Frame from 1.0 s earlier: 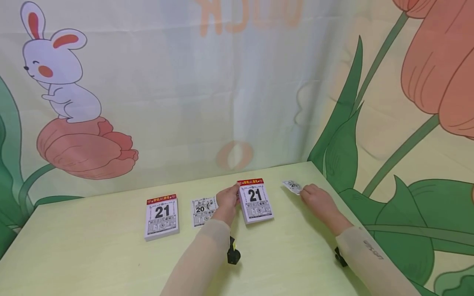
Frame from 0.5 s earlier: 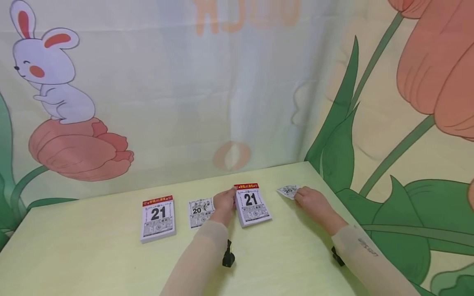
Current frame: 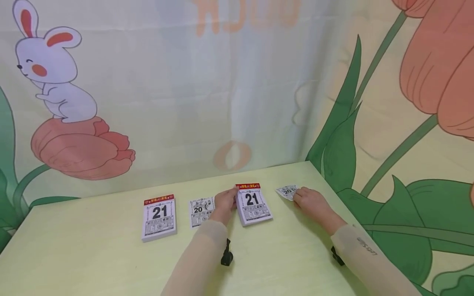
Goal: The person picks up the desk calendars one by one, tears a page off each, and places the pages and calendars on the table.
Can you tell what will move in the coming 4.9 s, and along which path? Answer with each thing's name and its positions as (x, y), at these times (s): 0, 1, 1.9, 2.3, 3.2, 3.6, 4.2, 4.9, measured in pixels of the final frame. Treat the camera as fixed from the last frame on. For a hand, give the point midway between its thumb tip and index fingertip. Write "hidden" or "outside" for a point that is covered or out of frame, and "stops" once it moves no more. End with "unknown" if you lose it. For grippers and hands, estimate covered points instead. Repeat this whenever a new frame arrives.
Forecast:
right hand: (292, 197) (291, 201) (289, 204) stops

